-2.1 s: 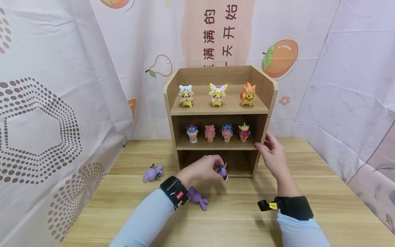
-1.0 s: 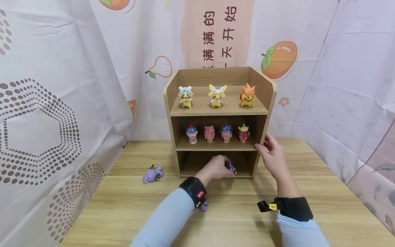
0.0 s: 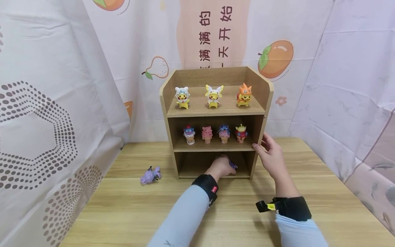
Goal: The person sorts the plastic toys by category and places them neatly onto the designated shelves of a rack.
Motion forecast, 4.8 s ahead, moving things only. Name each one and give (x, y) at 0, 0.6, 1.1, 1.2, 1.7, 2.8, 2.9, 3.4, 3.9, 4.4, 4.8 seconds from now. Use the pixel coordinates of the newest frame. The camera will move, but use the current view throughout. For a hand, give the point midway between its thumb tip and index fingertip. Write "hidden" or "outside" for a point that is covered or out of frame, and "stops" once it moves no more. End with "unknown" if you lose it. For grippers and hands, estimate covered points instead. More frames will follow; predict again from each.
left hand: (235, 166) (236, 166) (235, 168) (235, 168) (238, 168) (238, 165) (238, 166) (235, 165) (231, 173) (224, 176) (215, 178)

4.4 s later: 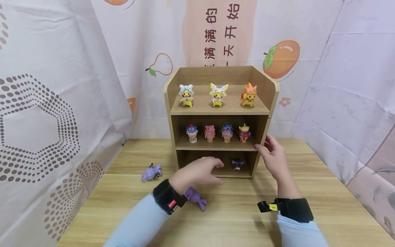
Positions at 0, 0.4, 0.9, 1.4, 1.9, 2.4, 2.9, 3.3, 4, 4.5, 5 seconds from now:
purple bunny cone figurine: (196, 198) (196, 198) (196, 198) (196, 198) (196, 198) (198, 201) (199, 200) (201, 200) (202, 199) (202, 196) (203, 190)
left hand: (227, 176) (217, 178) (209, 186) (204, 196) (201, 202) (200, 199) (200, 197) (202, 196) (202, 194) (202, 194) (206, 190)

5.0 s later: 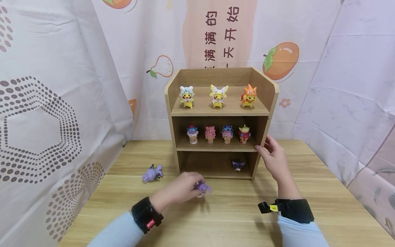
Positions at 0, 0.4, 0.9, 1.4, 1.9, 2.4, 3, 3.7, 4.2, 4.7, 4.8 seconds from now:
purple bunny cone figurine: (203, 188) (205, 183) (203, 176) (209, 170) (213, 165) (215, 163) (220, 162) stops
left hand: (207, 191) (208, 186) (207, 177) (212, 171) (216, 165) (218, 161) stops

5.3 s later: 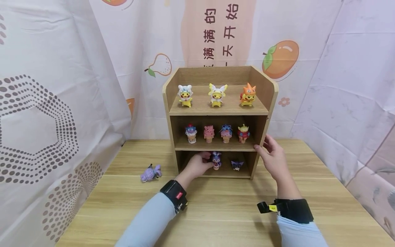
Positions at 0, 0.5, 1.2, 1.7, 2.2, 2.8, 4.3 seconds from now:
left hand: (216, 161) (217, 165) (211, 172) (199, 173) (180, 170) (163, 173) (153, 176)

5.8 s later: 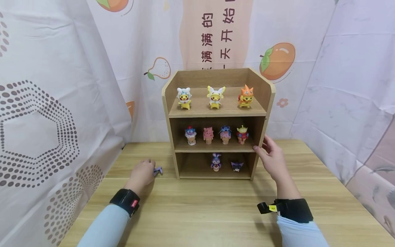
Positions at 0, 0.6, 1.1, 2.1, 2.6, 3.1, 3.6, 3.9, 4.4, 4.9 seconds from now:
lavender bunny figurine: (157, 172) (155, 171) (154, 170) (159, 173) (164, 177) (167, 179) (174, 178) (178, 178) (185, 176) (189, 176)
left hand: (155, 172) (153, 174) (153, 175) (164, 178) (168, 182) (170, 184) (177, 184) (182, 183) (189, 180) (192, 180)

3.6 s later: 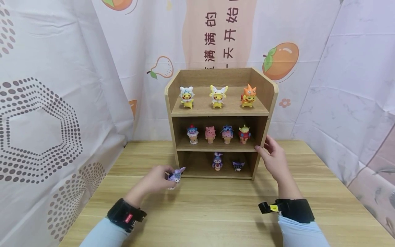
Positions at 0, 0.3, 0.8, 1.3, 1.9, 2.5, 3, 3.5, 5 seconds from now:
lavender bunny figurine: (175, 177) (180, 177) (187, 175) (191, 175) (194, 173) (196, 168) (197, 165) (200, 163) (199, 161)
left hand: (178, 183) (184, 182) (191, 179) (194, 179) (198, 175) (200, 171) (200, 170) (203, 165) (199, 160)

